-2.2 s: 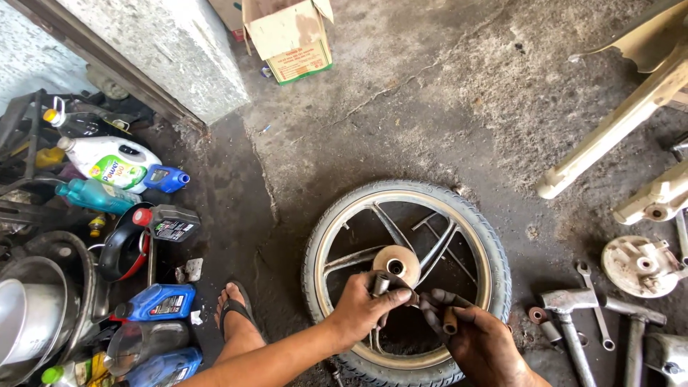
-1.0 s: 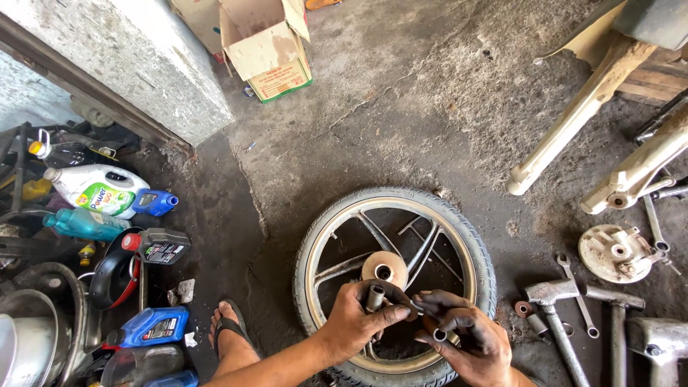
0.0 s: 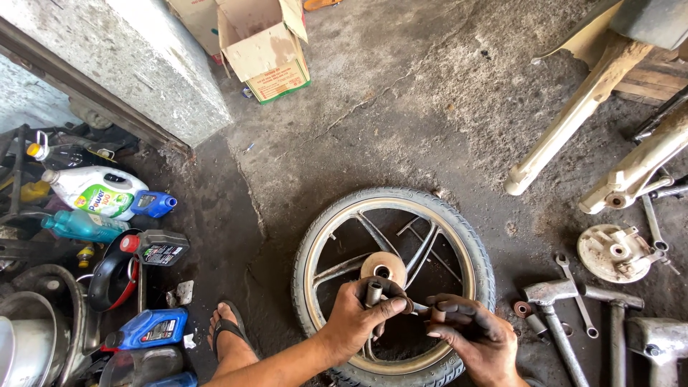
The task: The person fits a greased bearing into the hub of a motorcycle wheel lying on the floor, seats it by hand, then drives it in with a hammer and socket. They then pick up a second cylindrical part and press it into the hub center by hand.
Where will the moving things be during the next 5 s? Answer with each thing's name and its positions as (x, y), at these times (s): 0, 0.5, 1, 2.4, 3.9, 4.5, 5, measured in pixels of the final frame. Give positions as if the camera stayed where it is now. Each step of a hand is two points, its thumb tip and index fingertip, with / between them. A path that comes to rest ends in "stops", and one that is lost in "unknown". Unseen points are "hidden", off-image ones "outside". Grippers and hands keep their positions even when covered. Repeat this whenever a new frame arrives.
silver metal socket: (373, 293) (375, 293) (384, 300) (395, 303) stops
rusty cylindrical bearing sleeve: (437, 316) (436, 335) (434, 335) (444, 327) (443, 316) (433, 323) (432, 322)
left hand: (401, 301)/(403, 301) (402, 302)/(404, 303) (414, 313)/(415, 313) (420, 314)/(422, 313) (429, 321)/(427, 318) (425, 317)/(423, 313) (428, 318)/(421, 318)
right hand: (433, 329)/(442, 303) (430, 352)/(439, 328) (434, 345)/(448, 321) (440, 341)/(442, 322) (457, 308)/(438, 302) (434, 339)/(435, 312) (434, 339)/(437, 312)

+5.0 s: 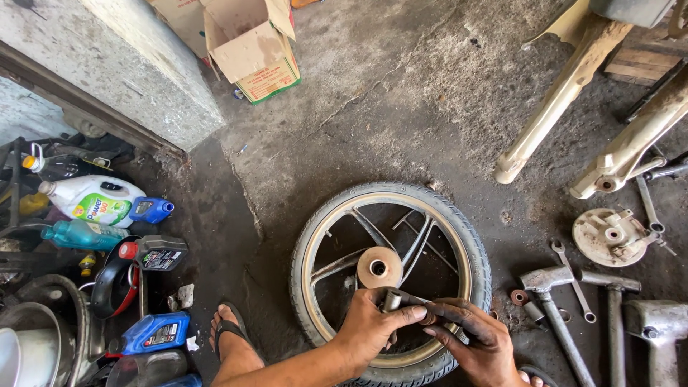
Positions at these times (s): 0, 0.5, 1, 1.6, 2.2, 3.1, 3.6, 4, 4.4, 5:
silver metal socket: (392, 300) (392, 300) (390, 303) (388, 298) (382, 296) (321, 273) (334, 280) (331, 279) (342, 283) (325, 278)
rusty cylindrical bearing sleeve: (428, 317) (428, 318) (432, 326) (427, 324) (420, 320) (380, 270) (370, 287) (376, 282) (379, 288) (383, 270)
left hand: (422, 314)/(416, 313) (425, 313)/(417, 312) (421, 317)/(415, 304) (414, 312)/(411, 304) (405, 308)/(403, 305) (343, 270)/(342, 271) (361, 284)/(357, 281) (357, 280)/(354, 284) (368, 287)/(364, 284) (347, 278)/(341, 271)
right hand: (430, 334)/(432, 307) (431, 333)/(434, 307) (435, 314)/(426, 308) (431, 308)/(420, 318) (423, 304)/(413, 315) (383, 277)/(380, 264) (375, 282)/(371, 280) (378, 281)/(378, 281) (381, 286)/(382, 287) (389, 276)/(385, 263)

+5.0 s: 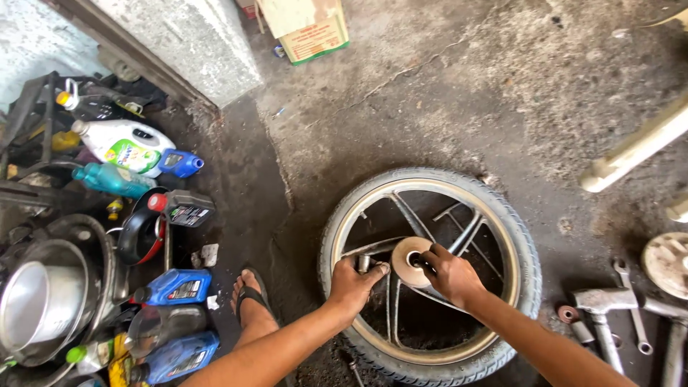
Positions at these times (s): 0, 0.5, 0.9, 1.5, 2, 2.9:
silver metal socket: (363, 263) (349, 269) (350, 272) (353, 276) stops
left hand: (387, 267)/(380, 258) (371, 274)/(364, 271) (372, 278)/(365, 277) (376, 282)/(368, 280) stops
right hand: (426, 269)/(423, 254) (433, 262)/(430, 261) (434, 284)/(427, 268) (432, 284)/(428, 267) (426, 255)/(424, 245) (430, 262)/(423, 249)

